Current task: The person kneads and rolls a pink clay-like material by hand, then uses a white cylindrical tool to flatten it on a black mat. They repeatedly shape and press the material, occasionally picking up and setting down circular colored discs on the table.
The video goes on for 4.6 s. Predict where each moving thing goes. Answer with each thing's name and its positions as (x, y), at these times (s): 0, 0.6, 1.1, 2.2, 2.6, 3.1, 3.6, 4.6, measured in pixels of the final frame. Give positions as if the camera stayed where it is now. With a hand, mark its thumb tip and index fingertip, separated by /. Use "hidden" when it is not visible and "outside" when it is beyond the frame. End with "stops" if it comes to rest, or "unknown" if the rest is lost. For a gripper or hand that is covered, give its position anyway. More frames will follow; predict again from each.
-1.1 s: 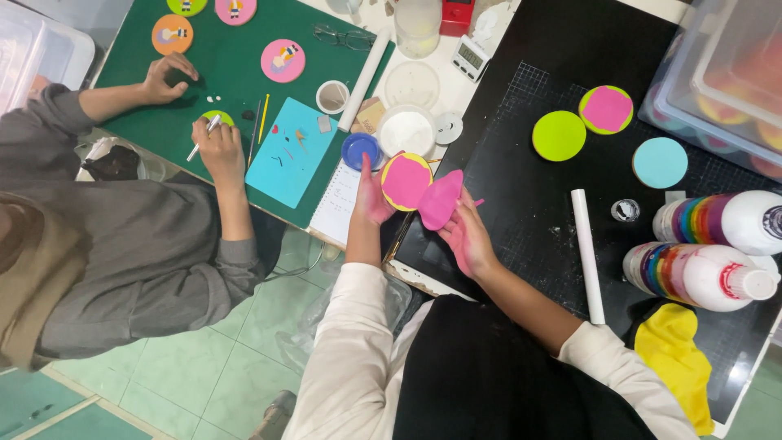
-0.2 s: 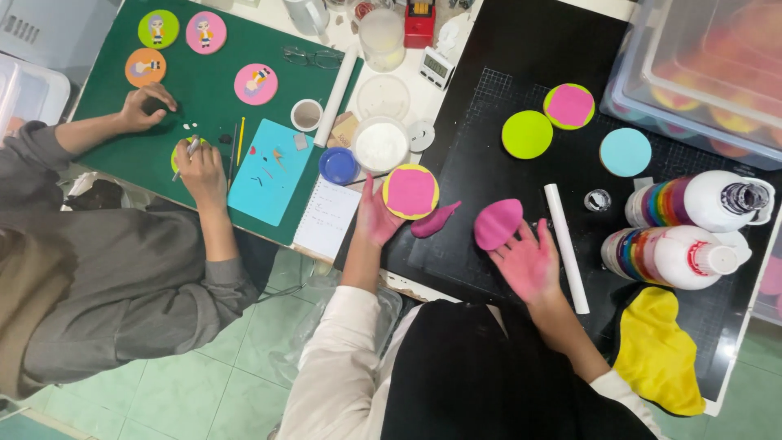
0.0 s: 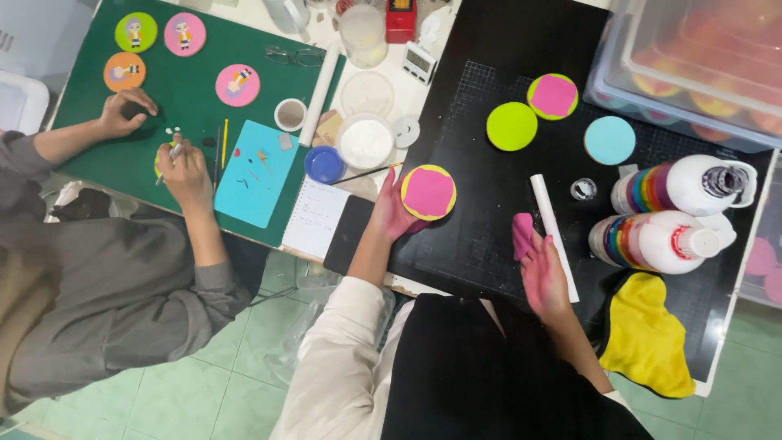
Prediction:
yellow-green disc with pink clay patch: (429, 192) (470, 162) stops
rounded piece of pink clay: (523, 235) (531, 245) (512, 253) (487, 259) (492, 255) (497, 251) (496, 252) (475, 252)
teardrop-shaped pink clay lump: (414, 226) (414, 226) (414, 226) (414, 226) (435, 212) hidden hidden hidden
left hand: (392, 163)/(418, 164) (461, 133)/(456, 146) (498, 202)/(509, 211) (467, 233)/(490, 234) (451, 217)/(432, 203) (476, 231)/(493, 240) (491, 249)/(481, 213) (476, 271)/(458, 235)
right hand: (547, 236)/(527, 220) (537, 257)/(528, 238) (562, 247)/(537, 223) (483, 306)/(473, 258) (502, 288)/(493, 251) (534, 262)/(520, 248) (510, 236)/(488, 225) (508, 219)/(496, 198)

